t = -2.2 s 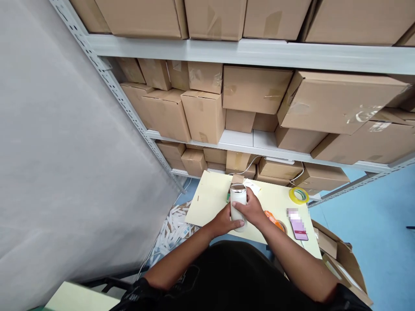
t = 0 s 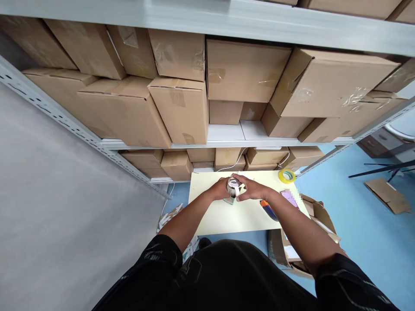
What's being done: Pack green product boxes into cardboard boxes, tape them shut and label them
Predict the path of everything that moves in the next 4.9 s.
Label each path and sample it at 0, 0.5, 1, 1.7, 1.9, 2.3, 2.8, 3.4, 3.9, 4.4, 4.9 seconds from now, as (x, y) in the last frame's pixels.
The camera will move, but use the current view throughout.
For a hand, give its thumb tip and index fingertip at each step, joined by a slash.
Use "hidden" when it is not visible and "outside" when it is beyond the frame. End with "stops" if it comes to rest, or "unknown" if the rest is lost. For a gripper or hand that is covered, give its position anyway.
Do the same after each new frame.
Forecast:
white cylindrical product with silver top: (233, 186) (235, 191) (235, 190) (235, 190) (235, 191) (236, 195) hidden hidden hidden hidden hidden
left hand: (230, 196)/(236, 184) (228, 198)/(232, 184) (227, 199)/(232, 185) (229, 198)/(231, 185) (232, 197)/(231, 186) (232, 199)/(232, 187) (231, 202)/(234, 194) (232, 188)/(236, 183) (229, 199)/(237, 196) stops
right hand: (238, 199)/(232, 175) (237, 197)/(233, 185) (239, 197)/(232, 184) (238, 197)/(235, 186) (239, 199)/(235, 187) (240, 202)/(236, 185) (241, 205)/(240, 194) stops

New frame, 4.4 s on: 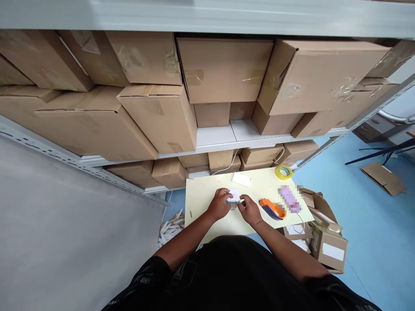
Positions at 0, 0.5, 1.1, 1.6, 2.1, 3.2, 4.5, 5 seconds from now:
green and white product box: (233, 198) (233, 199) (233, 200) (232, 200) (232, 200) (199, 180) stops
left hand: (226, 204)/(233, 199) (228, 204)/(233, 199) (229, 206)/(232, 202) (233, 214)/(225, 201) (229, 210)/(225, 200) unknown
right hand: (239, 203)/(239, 199) (239, 204)/(239, 197) (239, 205)/(237, 201) (255, 218)/(254, 216) (235, 210)/(233, 202) (218, 201)/(220, 197) outside outside

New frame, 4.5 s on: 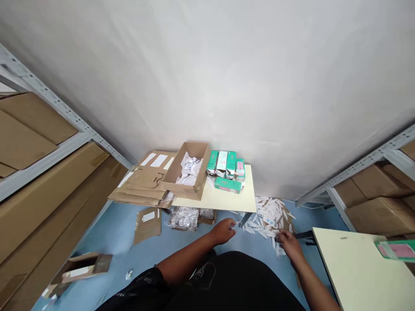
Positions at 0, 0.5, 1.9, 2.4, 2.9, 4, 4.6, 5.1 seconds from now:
brown cardboard shipping box with white labels: (153, 169) (153, 169) (153, 168) hidden hidden (221, 211) outside outside
left hand: (235, 232)/(236, 227) (205, 195)/(207, 190) (135, 175)/(136, 177) unknown
right hand: (278, 232)/(278, 231) (237, 203)/(239, 203) (156, 164)/(164, 165) (172, 170)/(179, 171) (200, 175)/(202, 176) (242, 243)/(253, 234) outside outside

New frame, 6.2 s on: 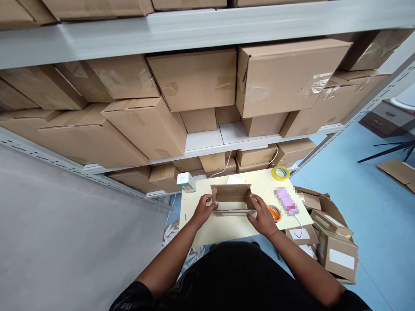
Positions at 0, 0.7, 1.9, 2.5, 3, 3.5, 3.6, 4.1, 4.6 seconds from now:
brown cardboard shipping box with white labels: (231, 200) (230, 201) (235, 204) (235, 203) (226, 208) stops
orange and blue tape dispenser: (274, 213) (274, 213) (265, 210) (269, 207) (242, 199) (238, 202) (239, 203) (237, 205) (232, 205)
left hand: (216, 202)/(212, 198) (216, 195)/(218, 191) (227, 205)/(231, 199) (226, 208)/(231, 202) (224, 198)/(229, 198) (216, 197)/(218, 198) (206, 199)/(209, 201) (211, 206)/(214, 207) (208, 205)/(210, 198)
right hand: (249, 213)/(249, 195) (244, 205)/(247, 194) (268, 220)/(268, 212) (270, 210)/(270, 213) (240, 203)/(245, 205) (237, 205)/(241, 204) (237, 205)/(240, 202) stops

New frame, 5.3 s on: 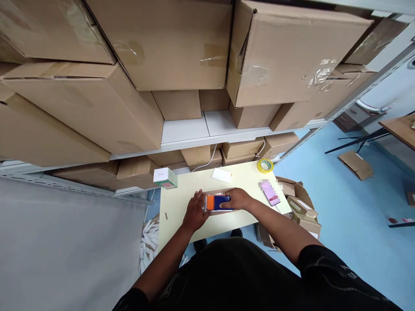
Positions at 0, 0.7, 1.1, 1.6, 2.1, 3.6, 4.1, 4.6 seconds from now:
orange and blue tape dispenser: (218, 202) (218, 202) (218, 202) (218, 202) (218, 201) (257, 197) (244, 194) (259, 201)
right hand: (221, 206)/(225, 201) (220, 206)/(224, 201) (220, 206)/(224, 201) (219, 205)/(224, 201) (219, 205)/(224, 201) (259, 199)/(265, 197) (244, 199)/(250, 193) (255, 200)/(261, 195)

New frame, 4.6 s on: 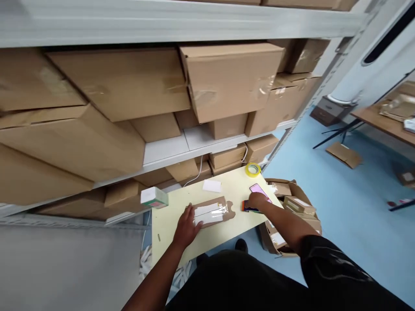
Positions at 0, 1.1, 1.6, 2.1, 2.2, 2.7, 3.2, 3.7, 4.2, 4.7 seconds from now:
brown cardboard shipping box with white labels: (211, 213) (209, 215) (207, 220) (209, 222) (210, 222) (205, 222) (205, 224) (213, 232) outside outside
orange and blue tape dispenser: (250, 206) (243, 200) (243, 200) (243, 200) (243, 200) (243, 200) (243, 200) (243, 200) (243, 200) hidden
left hand: (200, 220)/(195, 205) (191, 219)/(192, 216) (188, 240)/(189, 227) (193, 219)/(192, 221) (195, 221)/(192, 220) (192, 244)/(184, 232) (187, 243)/(187, 230) (197, 258)/(195, 250) outside unknown
right hand: (245, 205)/(251, 199) (222, 205)/(223, 207) (224, 212)/(226, 216) unknown

